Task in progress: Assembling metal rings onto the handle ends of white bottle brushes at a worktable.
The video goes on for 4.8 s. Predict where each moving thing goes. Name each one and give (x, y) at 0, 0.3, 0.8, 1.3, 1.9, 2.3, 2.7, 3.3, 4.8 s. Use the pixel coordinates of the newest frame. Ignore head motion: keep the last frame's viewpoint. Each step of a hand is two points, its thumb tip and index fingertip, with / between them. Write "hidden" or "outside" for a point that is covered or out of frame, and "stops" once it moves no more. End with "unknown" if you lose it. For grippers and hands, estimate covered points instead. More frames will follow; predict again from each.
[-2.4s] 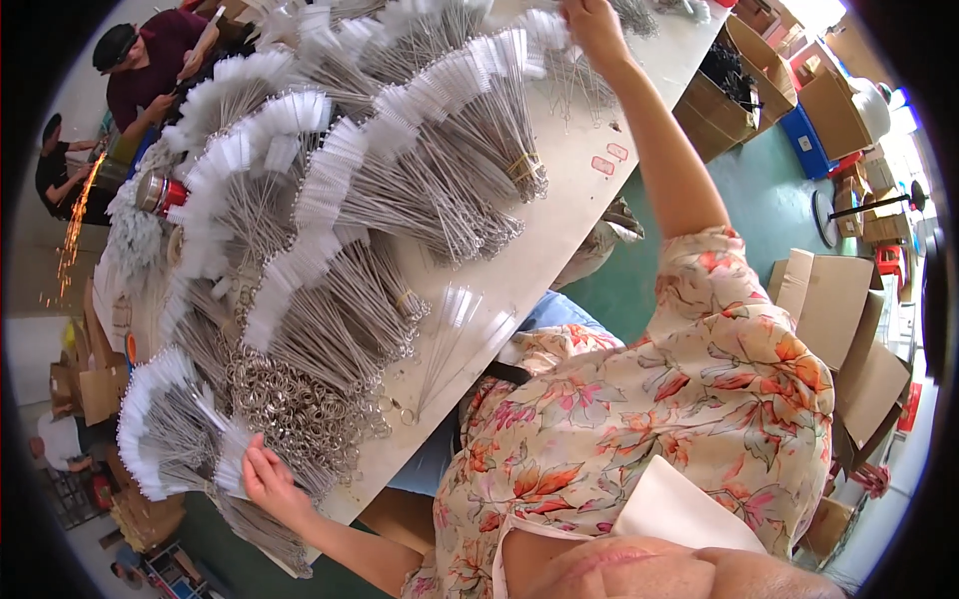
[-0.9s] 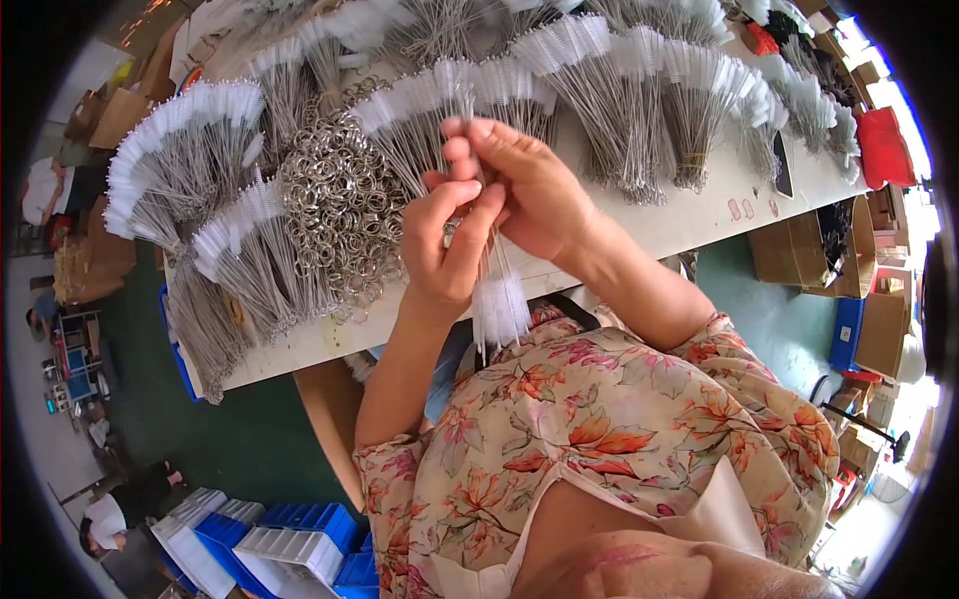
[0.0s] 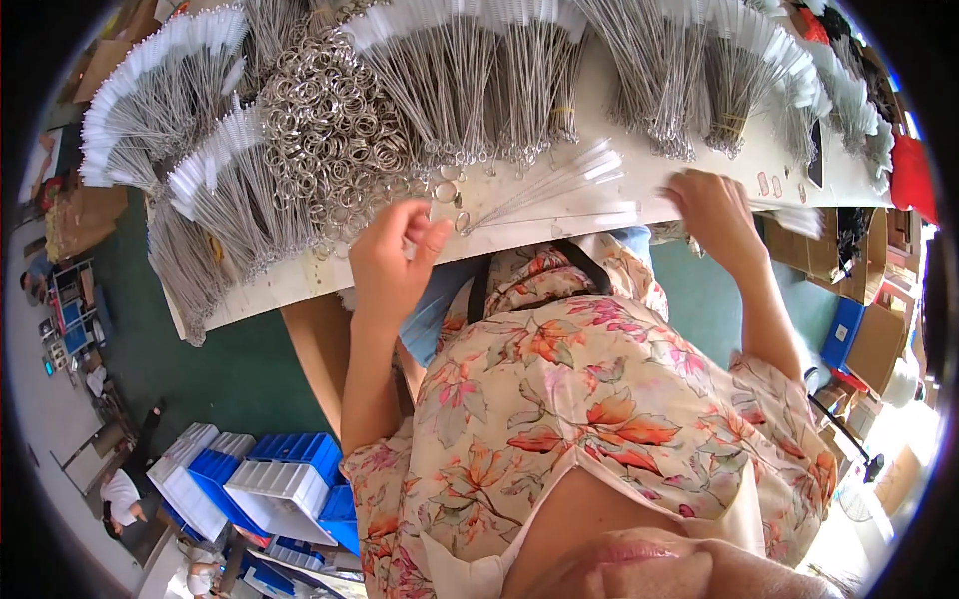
small set of white bottle brushes: (551, 186) (538, 186) (496, 214) (464, 212) (448, 212) (425, 224) (382, 232) (284, 345) hidden
bunch of white bottle brushes: (749, 210) (659, 212) (557, 212) (470, 200) (456, 211) (424, 233) (371, 249) (268, 379) hidden
metal ring: (463, 223) (452, 221) (435, 230) (429, 209) (419, 189) (381, 211) (317, 244) (227, 357) hidden
left hand: (465, 237)/(442, 219) (455, 229)/(447, 229) (417, 227)/(434, 207) (419, 216)/(389, 152) (386, 171)/(394, 132) (351, 197)/(362, 172) (279, 232)/(300, 210) (212, 350)/(228, 328) (192, 94)/(189, 98)
right hand: (665, 195)/(664, 192) (586, 222)/(580, 214) (489, 233)/(483, 231) (449, 177)/(441, 191) (461, 191)/(452, 179) (432, 202)/(417, 199) (374, 225)/(364, 219) (352, 274)/(342, 266) outside

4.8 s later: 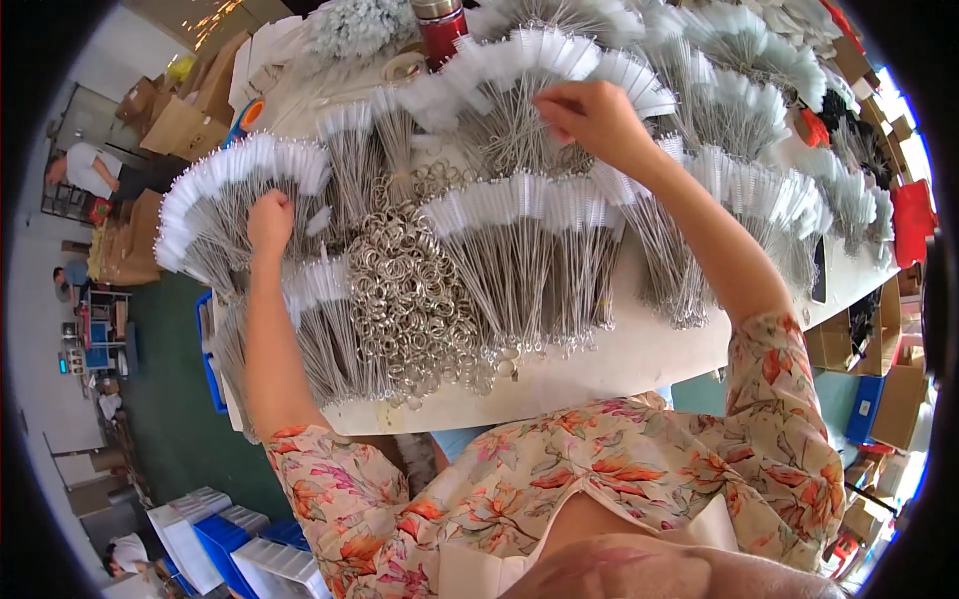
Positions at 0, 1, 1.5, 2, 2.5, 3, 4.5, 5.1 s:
bunch of white bottle brushes: hidden hidden hidden hidden hidden hidden (477, 296) (695, 288)
left hand: (288, 201)/(284, 203) (330, 183)/(312, 191) (319, 156)/(312, 166) (282, 265)/(287, 250) (295, 350)/(300, 335) unknown
right hand: (543, 111)/(539, 109) (667, 53)/(667, 51) (669, 82)/(669, 78) (727, 82)/(727, 75) (693, 52)/(666, 20) (687, 45)/(669, 28) (533, 301)/(512, 258) (616, 334)/(621, 330)

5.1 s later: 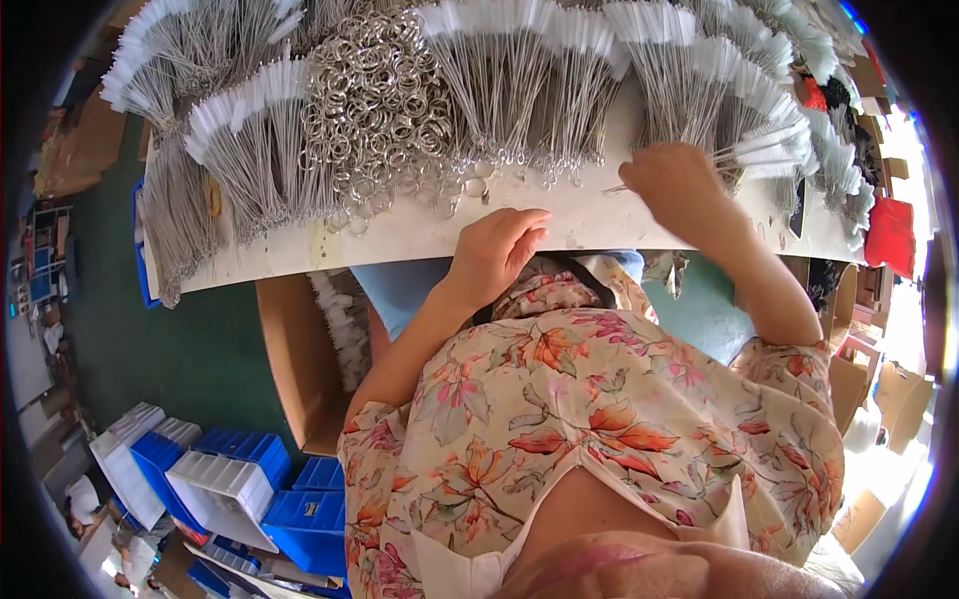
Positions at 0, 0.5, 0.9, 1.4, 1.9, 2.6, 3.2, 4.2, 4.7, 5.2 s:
bunch of white bottle brushes: (719, 160) (660, 175) (600, 192) (543, 183) (589, 153) (454, 176) (479, 191) (572, 207) (562, 214) (562, 214)
metal ring: hidden hidden (406, 185) (439, 158) (450, 187) (431, 173) (429, 168) (479, 239) (470, 237) (470, 237)
left hand: (540, 235)/(546, 215) (460, 223)/(459, 212) (399, 172)/(388, 175) (416, 146)/(431, 151) (440, 195)/(440, 147) (425, 177)/(416, 127) (409, 189)/(400, 139) (227, 152)/(220, 155) (227, 150)/(221, 160) (220, 144)/(215, 153)
right hand: (621, 197)/(625, 195) (574, 232)/(571, 230) (522, 194)/(519, 188) (471, 198)/(464, 184) (486, 211)/(479, 201) (461, 158)/(447, 159) (461, 172)/(450, 174) (511, 246)/(497, 233) (480, 47)/(494, 40) (575, 5)/(564, 10)

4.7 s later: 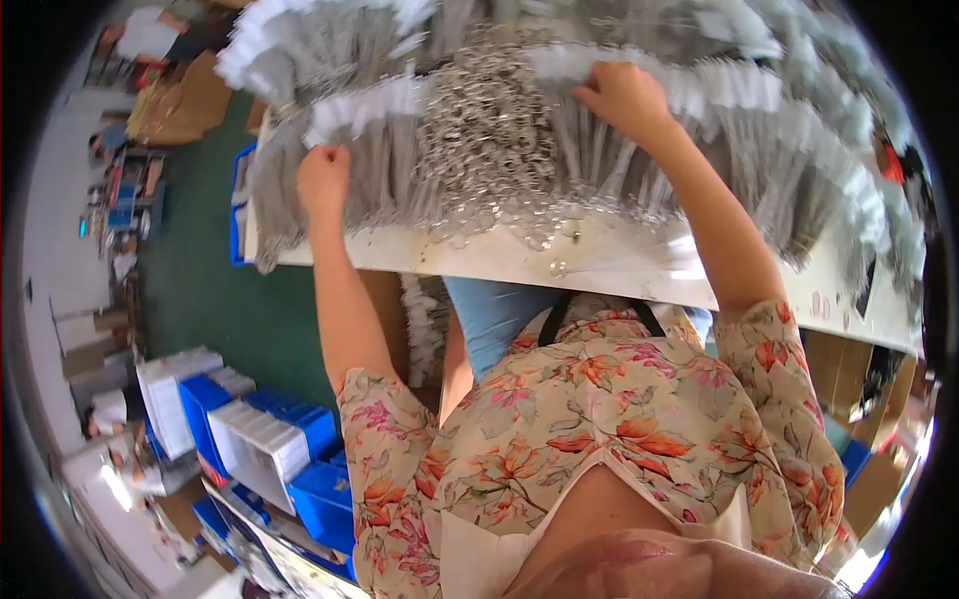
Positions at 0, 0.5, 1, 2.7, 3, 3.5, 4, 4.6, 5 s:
bunch of white bottle brushes: (647, 262) (647, 262) (647, 262) (647, 262) (647, 262) (647, 262) (647, 262) (629, 264) (619, 264)
metal ring: (559, 268) (559, 268) (559, 268) hidden hidden hidden (560, 266) (583, 258) (586, 250)
bunch of white bottle brushes: hidden hidden hidden (650, 163) (651, 258) (645, 248) (794, 321) (660, 271) (638, 276)
left hand: (343, 148)/(335, 155) (338, 141)/(332, 149) (288, 181)/(277, 186) (669, 171)/(678, 155) (663, 214)/(682, 210) (667, 290)/(674, 176) (552, 271)/(541, 264) (555, 250)/(571, 235) (561, 253)/(584, 230)
right hand: (581, 92)/(595, 86) (666, 62)/(657, 64) (776, 156)/(784, 157) (710, 207)/(684, 160) (702, 155)/(677, 150) (645, 241)/(633, 245) (732, 287)/(729, 283) (600, 278)/(594, 271) (602, 271)/(593, 272)

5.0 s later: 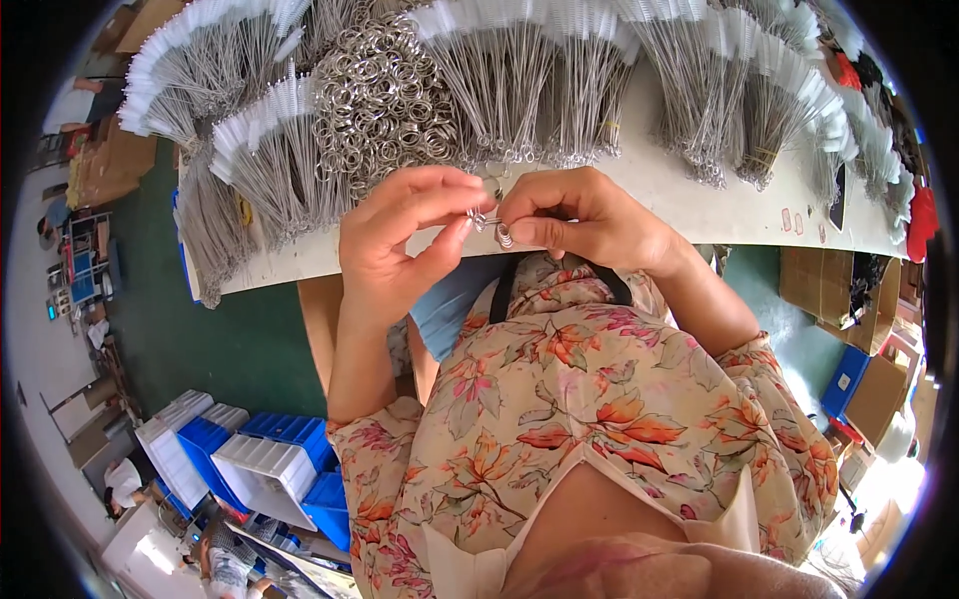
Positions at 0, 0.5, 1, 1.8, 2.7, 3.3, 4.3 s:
bunch of white bottle brushes: (532, 222) (492, 199) (487, 228) (388, 270) (353, 333) hidden hidden
metal ring: (477, 219) (469, 198) (465, 216) (372, 223) hidden hidden hidden
bunch of white bottle brushes: (562, 229) (502, 194) (500, 226) (368, 294) (346, 341) hidden hidden
left hand: (465, 224)/(481, 193) (459, 195)/(444, 138) (462, 196)/(455, 164) (311, 256)/(333, 236) (366, 292)/(366, 292) (361, 385)/(362, 382) (209, 44)/(203, 48)
right hand: (517, 233)/(509, 235) (503, 179)/(488, 180) (504, 207)/(492, 199) (371, 264)/(364, 255) (459, 272)/(454, 268) (449, 278)/(445, 273) outside

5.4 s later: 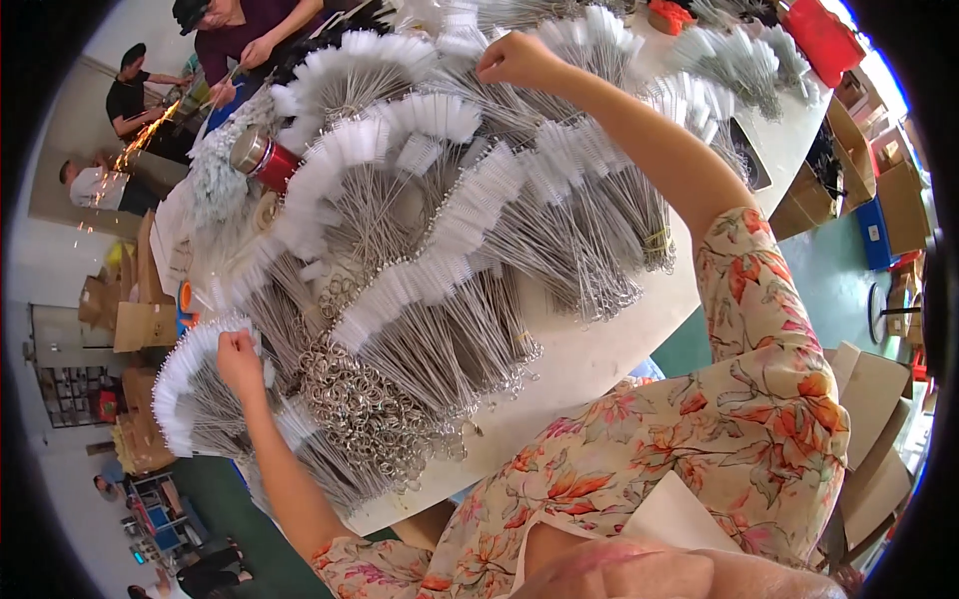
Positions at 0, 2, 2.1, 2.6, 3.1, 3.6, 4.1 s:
bunch of white bottle brushes: hidden (447, 388) (460, 387) (457, 432) (616, 330) (460, 445) (489, 438)
metal ring: hidden hidden hidden hidden (457, 427) (420, 448) (437, 445)
left hand: (244, 331)/(243, 345) (410, 412)/(409, 388) (416, 416)/(410, 392) (468, 454)/(450, 446) (458, 435)/(452, 432) (406, 452)/(414, 447) (431, 444)/(420, 435)
right hand: (480, 77)/(478, 70) (400, 327)/(389, 339) (410, 299)/(395, 302) (472, 436)/(480, 437) (548, 368)/(548, 364) (446, 450)/(445, 445) (458, 470)/(449, 464)

